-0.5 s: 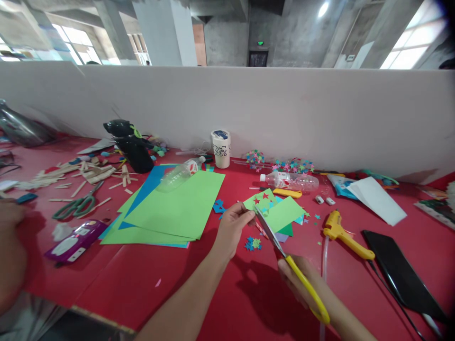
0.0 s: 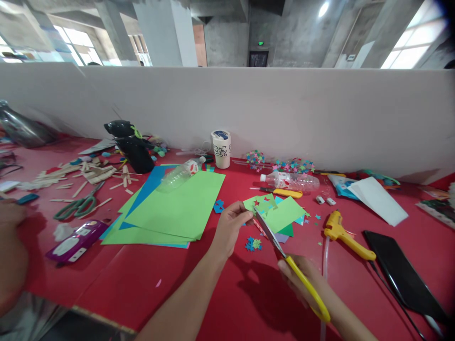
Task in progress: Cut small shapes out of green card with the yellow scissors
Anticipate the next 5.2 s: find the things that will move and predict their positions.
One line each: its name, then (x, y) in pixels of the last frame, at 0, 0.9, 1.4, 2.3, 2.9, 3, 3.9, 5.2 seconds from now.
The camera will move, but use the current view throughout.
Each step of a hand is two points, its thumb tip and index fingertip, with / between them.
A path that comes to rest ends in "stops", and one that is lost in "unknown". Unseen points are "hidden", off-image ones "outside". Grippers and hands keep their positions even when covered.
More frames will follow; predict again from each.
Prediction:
light green card with star cut-outs: (261, 203) (256, 205) (257, 209) (258, 210) (256, 211) (256, 212) (256, 214) (259, 211)

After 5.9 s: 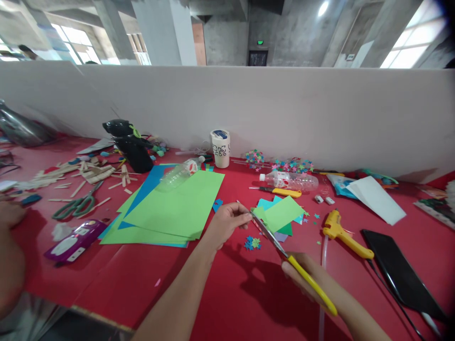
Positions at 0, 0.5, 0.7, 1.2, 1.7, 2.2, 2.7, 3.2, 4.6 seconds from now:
yellow-handled scissors: (292, 260) (290, 259) (290, 260) (289, 262) (289, 261) (287, 261) (296, 252) (303, 233) (308, 232)
light green card with star cut-outs: (259, 213) (258, 209) (258, 209) (266, 216) (265, 215) (266, 215) (273, 216) (302, 245) (245, 224)
left hand: (252, 215)/(250, 218) (254, 212)/(251, 216) (255, 212)/(252, 216) (254, 212)/(252, 217) (253, 211)/(253, 215) (253, 212)/(252, 216) (257, 216)/(256, 219) (273, 232)/(269, 234) (228, 215)/(227, 207)
right hand: (278, 263)/(293, 277) (275, 260)/(289, 276) (274, 260)/(289, 276) (274, 262)/(287, 278) (274, 260)/(289, 278) (270, 266)/(288, 279) (280, 251)/(288, 263) (286, 238)/(293, 246) (293, 234)/(302, 246)

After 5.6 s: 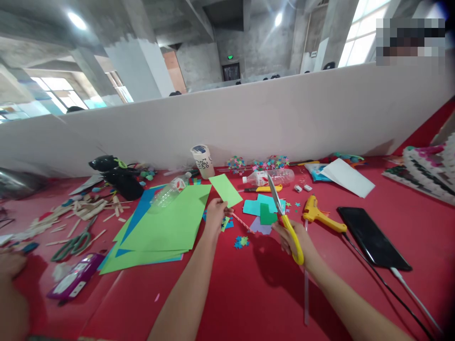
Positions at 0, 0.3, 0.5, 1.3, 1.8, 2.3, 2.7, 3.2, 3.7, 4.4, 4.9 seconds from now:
yellow-handled scissors: (285, 220) (284, 219) (284, 220) (286, 219) (282, 222) (287, 221) (287, 222) (271, 232) (275, 246) (277, 248) (275, 250)
dark green card piece: (267, 215) (267, 215) (267, 215) (263, 206) (259, 234) (263, 226) (254, 213) (228, 202) (226, 205) (232, 200) (230, 203)
left hand: (229, 203)/(231, 201) (256, 216)/(253, 213) (271, 223)/(261, 215) (263, 212)/(265, 206) (248, 230)/(252, 227) (254, 224)/(262, 230) (255, 226)/(254, 229) (234, 215)/(232, 218) (234, 218)/(234, 221) (239, 216)/(237, 222) (238, 219)/(238, 225)
right hand: (271, 224)/(278, 233) (270, 224)/(278, 233) (270, 223)/(277, 232) (271, 225)/(282, 233) (268, 228)/(276, 237) (270, 229)/(272, 244) (275, 221)/(278, 238) (263, 245)/(272, 247) (266, 257)/(281, 260) (266, 252)/(278, 265) (262, 252)/(275, 268)

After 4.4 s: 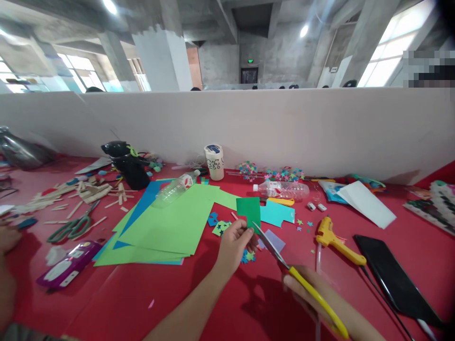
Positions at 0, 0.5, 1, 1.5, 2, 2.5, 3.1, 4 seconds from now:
dark green card piece: (250, 210) (247, 213) (246, 214) (244, 214) (243, 213) (242, 214) (239, 217) (236, 223)
right hand: (283, 276)/(292, 292) (278, 275)/(288, 294) (277, 276)/(289, 296) (274, 276)/(286, 297) (274, 275)/(287, 296) (274, 275)/(288, 294) (277, 275)/(283, 296) (279, 274)/(282, 297)

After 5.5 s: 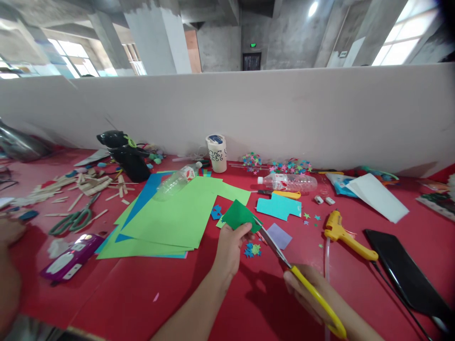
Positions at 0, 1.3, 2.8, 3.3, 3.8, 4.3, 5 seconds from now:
dark green card piece: (239, 216) (243, 207) (258, 209) (262, 205) (264, 208) stops

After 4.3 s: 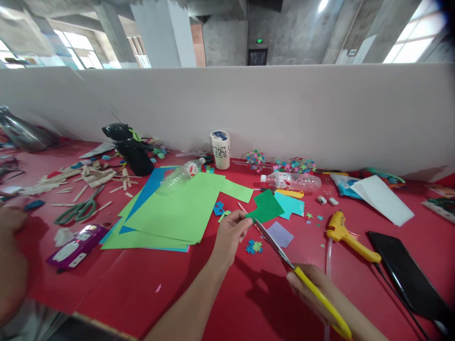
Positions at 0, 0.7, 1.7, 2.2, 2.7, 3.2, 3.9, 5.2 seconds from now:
yellow-handled scissors: (298, 271) (298, 270) (296, 272) (296, 271) (297, 269) (294, 270) (292, 270) (306, 260)
dark green card piece: (267, 206) (267, 206) (254, 202) (254, 202) (259, 203) (263, 205) (268, 210) (275, 228)
left hand: (251, 219)/(247, 223) (253, 220)/(251, 222) (258, 222)/(253, 227) (257, 223)/(252, 227) (253, 220)/(249, 221) (252, 218)/(249, 218) (258, 221)/(255, 222) (265, 229)/(261, 226)
right hand: (284, 271)/(297, 292) (288, 270)/(294, 292) (282, 268)/(286, 292) (282, 268)/(292, 291) (283, 268)/(293, 291) (279, 268)/(289, 290) (275, 268)/(288, 290) (291, 258)/(297, 275)

